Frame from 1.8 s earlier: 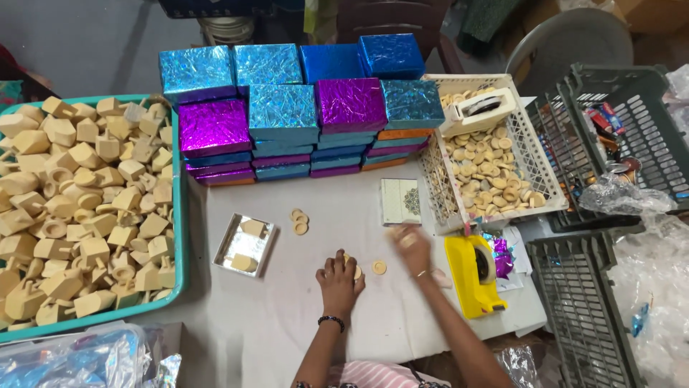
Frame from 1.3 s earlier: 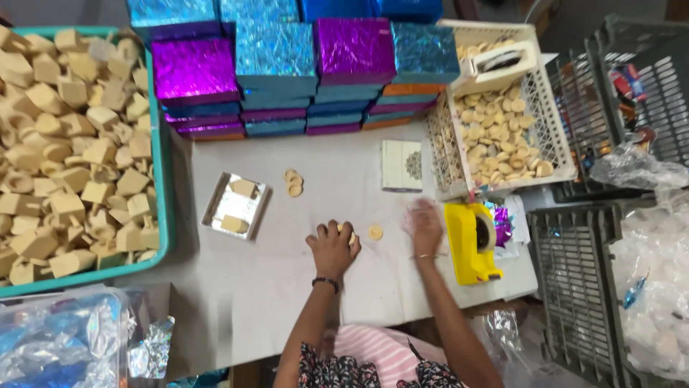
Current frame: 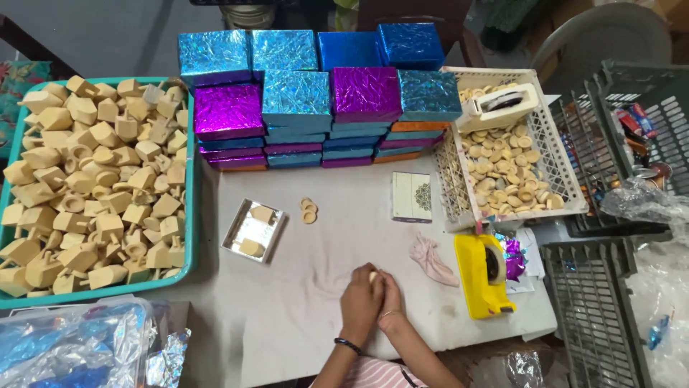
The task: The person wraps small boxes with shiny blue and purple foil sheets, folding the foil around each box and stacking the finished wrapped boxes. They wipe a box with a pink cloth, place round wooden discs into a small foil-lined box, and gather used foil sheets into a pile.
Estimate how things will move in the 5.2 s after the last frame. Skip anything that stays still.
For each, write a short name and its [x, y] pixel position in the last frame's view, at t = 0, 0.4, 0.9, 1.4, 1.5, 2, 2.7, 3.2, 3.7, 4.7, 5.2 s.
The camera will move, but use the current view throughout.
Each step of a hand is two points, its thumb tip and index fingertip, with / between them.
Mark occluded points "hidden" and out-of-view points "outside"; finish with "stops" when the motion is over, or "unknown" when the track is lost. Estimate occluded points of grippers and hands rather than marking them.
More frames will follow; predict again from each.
pink cloth: [433, 260] [433, 260] [433, 260] [433, 260] [433, 260] [433, 260] [402, 246] [334, 268] [337, 276] [335, 277] [344, 271]
handful of wooden discs: [374, 277] [414, 262] [518, 181] hidden hidden hidden hidden hidden hidden hidden hidden
round wooden disc: [309, 217] [309, 217] [309, 217] [309, 217] [309, 217] [309, 217] hidden hidden [332, 256] [331, 256] hidden
left hand: [376, 276]/[371, 269] [403, 273]/[401, 260] [308, 291]/[294, 276] [296, 323]/[276, 309] [296, 319]/[277, 303] [302, 237]/[294, 226] [326, 245]/[320, 246] [327, 260]/[330, 260] [329, 260]/[330, 250] [329, 261]/[328, 253] [241, 232]/[238, 226]
right hand: [383, 273]/[370, 269] [428, 254]/[419, 243] [534, 191]/[526, 180] [399, 317]/[396, 287] [399, 315]/[395, 286] [416, 254]/[423, 230] [398, 253]/[399, 238] [336, 258]/[333, 250] [339, 260]/[335, 257] [342, 259]/[339, 255] [356, 256]/[351, 255]

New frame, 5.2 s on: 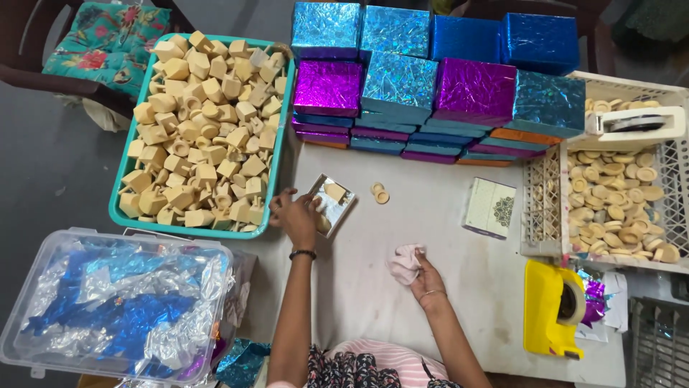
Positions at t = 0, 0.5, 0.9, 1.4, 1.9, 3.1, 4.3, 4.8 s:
pink cloth: [405, 264] [407, 257] [406, 258] [410, 256] [413, 265] [405, 265] [413, 247] [414, 269]
round wooden disc: [382, 197] [382, 197] [382, 197] [395, 218] [411, 245] [332, 211] [340, 210] [340, 210]
left hand: [315, 204]/[313, 198] [312, 201]/[315, 196] [315, 206]/[315, 204] [376, 196]/[377, 186] [411, 249]/[409, 244] [338, 214]/[336, 206] [385, 197]/[385, 186] [398, 238]/[395, 235]
right hand: [418, 251]/[411, 248] [418, 249]/[411, 246] [418, 251]/[412, 247] [419, 251]/[417, 246] [414, 250]/[419, 234] [415, 248]/[409, 246] [424, 236]/[418, 234] [418, 246]/[413, 244]

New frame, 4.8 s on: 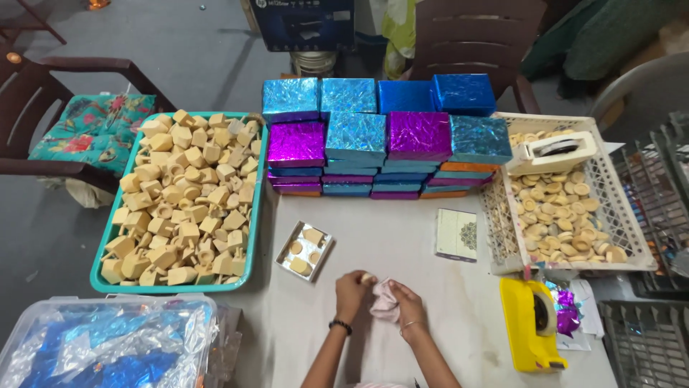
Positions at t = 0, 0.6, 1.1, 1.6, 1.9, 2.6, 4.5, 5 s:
pink cloth: [384, 302] [402, 313] [400, 318] [405, 312] [398, 310] [397, 314] [425, 314] [425, 314]
cream patterned box lid: [456, 235] [456, 235] [456, 235] [456, 235] [456, 235] [456, 235] [455, 225] [425, 223]
round wooden disc: hidden [398, 292] [393, 290] [394, 291] [392, 288] hidden [298, 252] [298, 252]
left hand: [371, 276]/[368, 273] [398, 298]/[399, 288] [393, 296]/[392, 288] [395, 294]/[393, 288] [387, 289]/[386, 280] [302, 242]/[290, 234] unknown
right hand: [392, 282]/[388, 281] [400, 294]/[397, 285] [398, 293]/[398, 281] [399, 293]/[399, 274] [398, 292]/[397, 283] [410, 297]/[411, 293] [433, 246]/[455, 238] [411, 246]/[434, 238]

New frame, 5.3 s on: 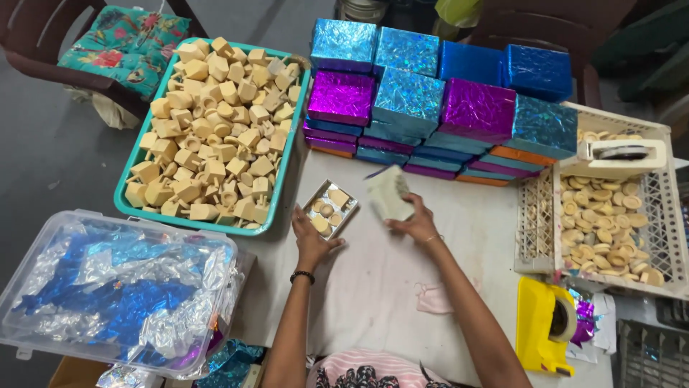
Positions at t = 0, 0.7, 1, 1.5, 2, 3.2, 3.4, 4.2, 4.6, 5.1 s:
pink cloth: [434, 299] [434, 299] [434, 299] [435, 294] [413, 247] [407, 247] [392, 231] [426, 233] [424, 257] [433, 217]
small foil-lined box: [328, 210] [380, 235] hidden hidden hidden hidden hidden hidden hidden hidden
cream patterned box lid: [389, 194] [404, 231] [408, 237] [409, 235] [407, 237] [411, 233] [413, 235] [408, 235] [409, 234] [413, 228]
left hand: [345, 240]/[294, 203] [390, 263]/[379, 203] [389, 276]/[389, 212] [389, 263]/[382, 208] [389, 267]/[380, 214] [386, 264]/[383, 213] [381, 260]/[383, 214] [390, 266]/[384, 216] [391, 266]/[386, 217] [398, 254]/[392, 220]
right hand: [391, 220]/[408, 199] [428, 260]/[411, 222] [428, 267]/[406, 232] [435, 293]/[447, 274] [410, 256]/[415, 236] [384, 257]/[404, 238] [376, 250]/[388, 225] [421, 218]/[420, 209] [429, 249]/[436, 237] [430, 207]/[433, 197]

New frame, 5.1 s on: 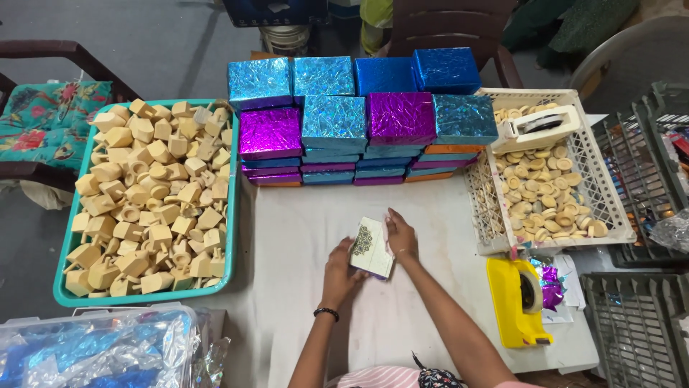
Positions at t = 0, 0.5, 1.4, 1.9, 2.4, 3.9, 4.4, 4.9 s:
pink cloth: [390, 232] [383, 271] [398, 254] [386, 270] [393, 238] hidden hidden [332, 273]
cream patterned box lid: [372, 248] [378, 241] [376, 238] [385, 239] [372, 238] [370, 243] [354, 243] [355, 256]
left hand: [366, 275]/[352, 243] [370, 271]/[360, 244] [362, 270]/[367, 260] [372, 235]/[369, 214] [372, 267]/[346, 228] [404, 308]/[426, 259] unknown
right hand: [387, 219]/[389, 209] [389, 266]/[400, 248] [403, 255]/[409, 239] [398, 263]/[408, 255] [395, 229]/[394, 219] [351, 254]/[358, 221] [338, 249]/[344, 211] [348, 248]/[337, 237]

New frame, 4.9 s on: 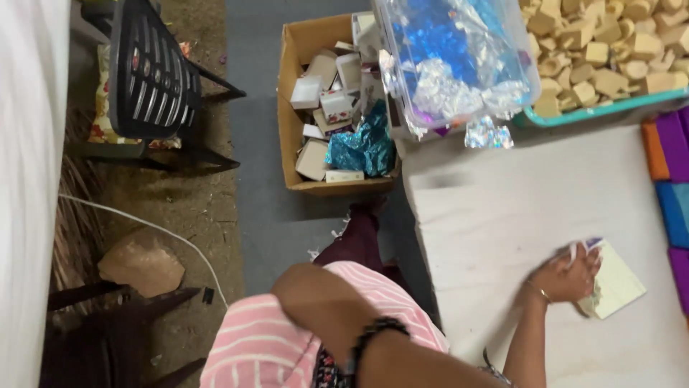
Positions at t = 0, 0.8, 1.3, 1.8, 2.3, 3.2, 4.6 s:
pink cloth: [574, 252] [583, 339] stops
cream patterned box lid: [605, 278] [591, 265] stops
clear plastic container lid: [458, 54] [437, 63] [433, 50] [434, 65] outside outside outside
blue and silver foil sheet: hidden hidden hidden hidden outside outside [678, 217]
left hand: outside [342, 118]/[350, 111] [370, 93]/[378, 79] [358, 96]/[365, 105] [395, 3]/outside outside [495, 73]/[532, 42]
right hand: [569, 255]/[582, 240] [393, 178]/[409, 143] [387, 164]/[400, 115] [392, 150]/[371, 105] [563, 103]/[631, 45] [390, 140]/[422, 85] [647, 215]/[666, 220]

